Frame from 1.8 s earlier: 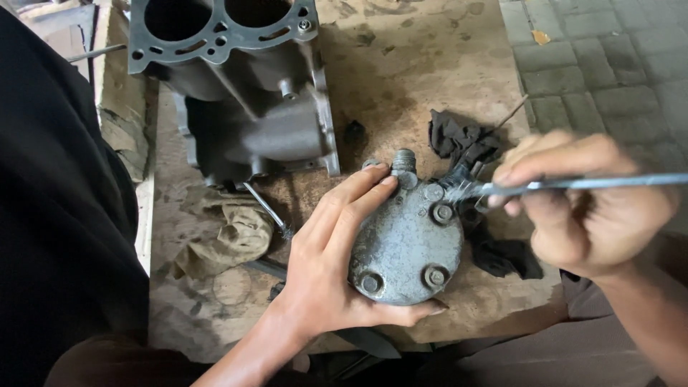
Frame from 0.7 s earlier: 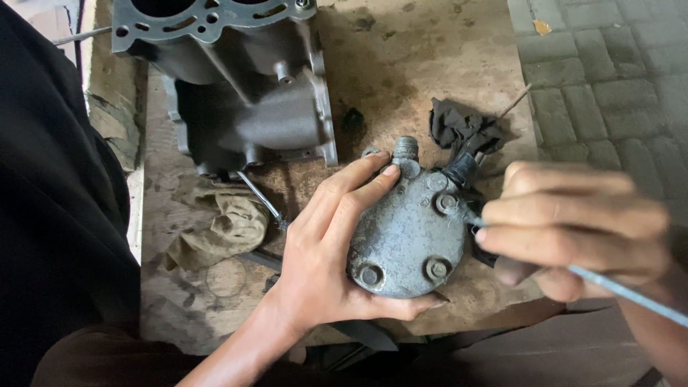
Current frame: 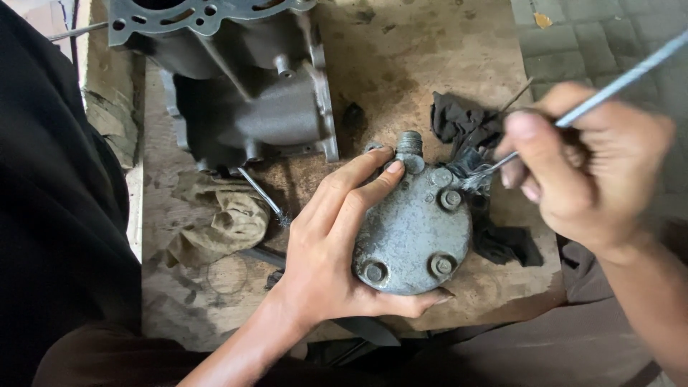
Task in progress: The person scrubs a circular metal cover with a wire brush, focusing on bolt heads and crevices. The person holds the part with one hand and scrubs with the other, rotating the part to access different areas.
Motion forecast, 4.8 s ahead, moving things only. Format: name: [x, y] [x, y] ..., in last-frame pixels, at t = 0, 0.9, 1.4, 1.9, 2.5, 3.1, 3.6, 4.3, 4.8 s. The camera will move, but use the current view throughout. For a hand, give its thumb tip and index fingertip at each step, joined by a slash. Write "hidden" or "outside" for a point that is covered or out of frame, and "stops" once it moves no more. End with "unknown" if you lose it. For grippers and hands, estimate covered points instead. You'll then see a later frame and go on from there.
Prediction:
wire brush with long blue-gray handle: [575, 114] [573, 156] [570, 145] [576, 123] [593, 117] [589, 150] [578, 161] [579, 146] [582, 134]
right hand: [521, 117]/[505, 142] [517, 162]/[504, 162] [491, 169]/[492, 156] [505, 151]/[492, 167] [512, 144]/[504, 164] [498, 162]/[486, 169] [492, 172]/[482, 179] [485, 171]/[476, 182] [511, 167]/[495, 180]

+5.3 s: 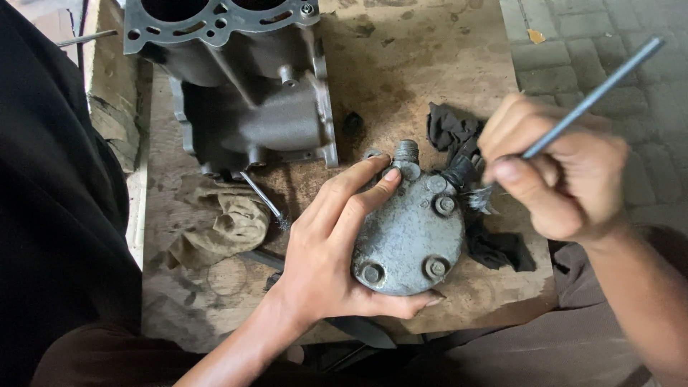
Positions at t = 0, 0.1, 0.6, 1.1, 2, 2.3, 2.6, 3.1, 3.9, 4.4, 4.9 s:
wire brush with long blue-gray handle: [566, 123] [568, 143] [570, 129] [565, 182] [558, 181] [563, 166] [558, 142] [606, 179] [591, 209] [604, 205] [605, 188]
right hand: [496, 164]/[498, 188] [502, 162]/[486, 173] [500, 163]/[481, 179] [492, 174]/[478, 158] [519, 203]/[509, 155] [514, 187]/[508, 159] [525, 149]/[522, 113] [598, 155]/[547, 186] [529, 185]/[519, 213] [566, 159]/[548, 205] [550, 141]/[538, 183]

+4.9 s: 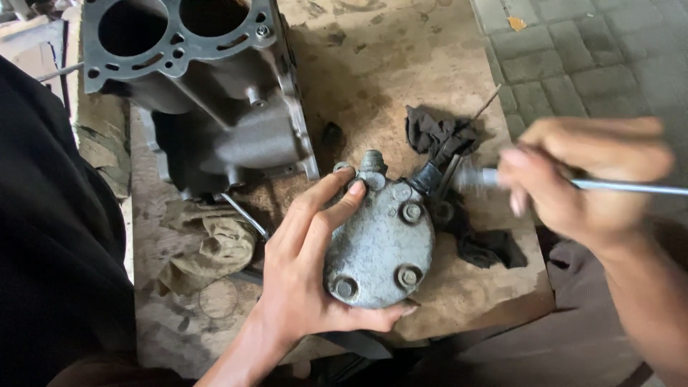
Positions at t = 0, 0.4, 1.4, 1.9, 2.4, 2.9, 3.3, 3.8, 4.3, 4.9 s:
round gray metal cover with bolts: [378, 242] [380, 248] [381, 254] [379, 258] [380, 260] [379, 255] [379, 252] [378, 249] stops
wire brush with long blue-gray handle: [570, 183] [557, 237] [546, 226] [546, 228] [545, 224] [548, 222] [556, 205] [563, 220] [550, 226] [561, 166]
left hand: [411, 315]/[356, 191] [414, 322]/[359, 196] [415, 326]/[361, 199] [413, 332]/[360, 202] [414, 331]/[362, 208] [415, 326]/[361, 202] [414, 325]/[358, 201] [414, 320]/[359, 199] [414, 322]/[359, 198] [413, 312]/[360, 195]
right hand: [511, 140]/[506, 182] [486, 214]/[490, 232] [485, 197]/[488, 236] [480, 199]/[480, 235] [479, 197]/[488, 233] [478, 192]/[486, 232] [493, 169]/[494, 211] [505, 180]/[497, 219] [486, 179]/[506, 230] [538, 132]/[520, 164]

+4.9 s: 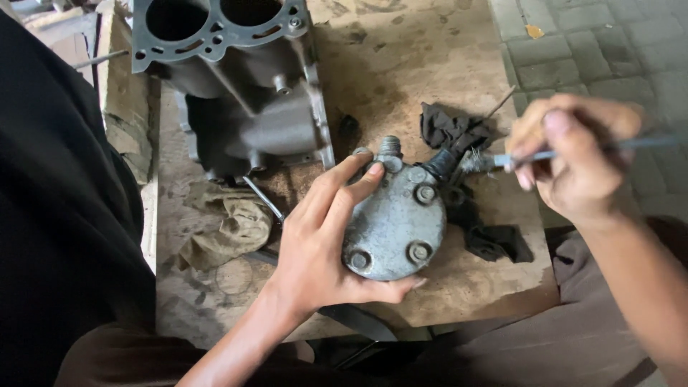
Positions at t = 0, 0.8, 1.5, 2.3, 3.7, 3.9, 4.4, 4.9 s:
wire brush with long blue-gray handle: [568, 153] [570, 196] [557, 228] [550, 227] [554, 200] [575, 170] [569, 165] [546, 164]
left hand: [421, 285]/[376, 173] [436, 259]/[383, 149] [435, 253]/[382, 150] [434, 255]/[381, 151] [434, 261]/[370, 154] [436, 259]/[370, 151] stops
right hand: [548, 120]/[529, 151] [541, 172]/[501, 199] [508, 188]/[486, 220] [505, 180]/[491, 214] [489, 183]/[484, 212] [531, 134]/[509, 177] [522, 124]/[511, 165] [506, 119]/[497, 155]

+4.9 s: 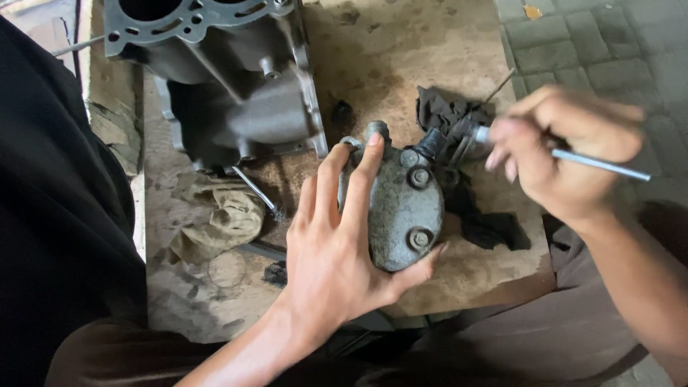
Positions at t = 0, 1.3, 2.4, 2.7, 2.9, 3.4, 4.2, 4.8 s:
round gray metal cover with bolts: [393, 206] [394, 207] [414, 210] [412, 219] [409, 218] [410, 221] [415, 226] [414, 217]
wire brush with long blue-gray handle: [555, 154] [561, 248] [457, 145] [492, 125] [552, 89] [524, 60] [551, 70] [569, 117]
left hand: [440, 250]/[369, 139] [419, 269]/[368, 132] [450, 287]/[363, 183] [451, 298]/[401, 147] [470, 287]/[369, 166] [474, 271]/[403, 154] [476, 272]/[426, 166] [472, 259]/[421, 160]
right hand: [513, 105]/[503, 144] [592, 277]/[519, 257] [449, 147]/[435, 129] [481, 126]/[465, 109] [512, 62]/[526, 55] [474, 65]/[477, 54] [523, 84]/[495, 106] [553, 97]/[545, 126]

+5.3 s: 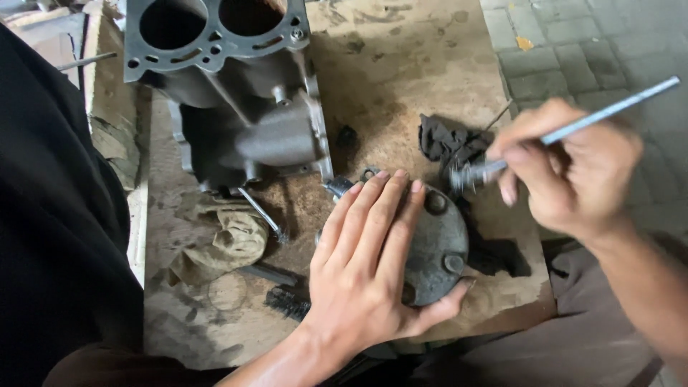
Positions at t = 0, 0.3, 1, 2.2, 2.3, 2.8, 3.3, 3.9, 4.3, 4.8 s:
round gray metal cover with bolts: [412, 242] [408, 239] [411, 233] [418, 250] stops
wire brush with long blue-gray handle: [562, 132] [570, 125] [537, 159] [546, 152] [554, 170] [558, 165] [558, 149] [541, 179] [561, 169] [562, 176]
left hand: [472, 288]/[419, 187] [469, 284]/[414, 184] [457, 294]/[403, 176] [469, 304]/[423, 195] [472, 306]/[423, 194] [474, 305]/[423, 195] [476, 306]/[422, 196] [473, 309]/[422, 198] [477, 308]/[422, 196] [476, 305]/[422, 197]
right hand: [513, 135]/[499, 152] [520, 140]/[504, 158] [502, 165]/[488, 174] [492, 145]/[491, 162] [519, 174]/[506, 187] [506, 165]/[491, 186] [489, 154]/[479, 176] [475, 188]/[470, 209] [498, 179]/[484, 205] [506, 190]/[495, 200]

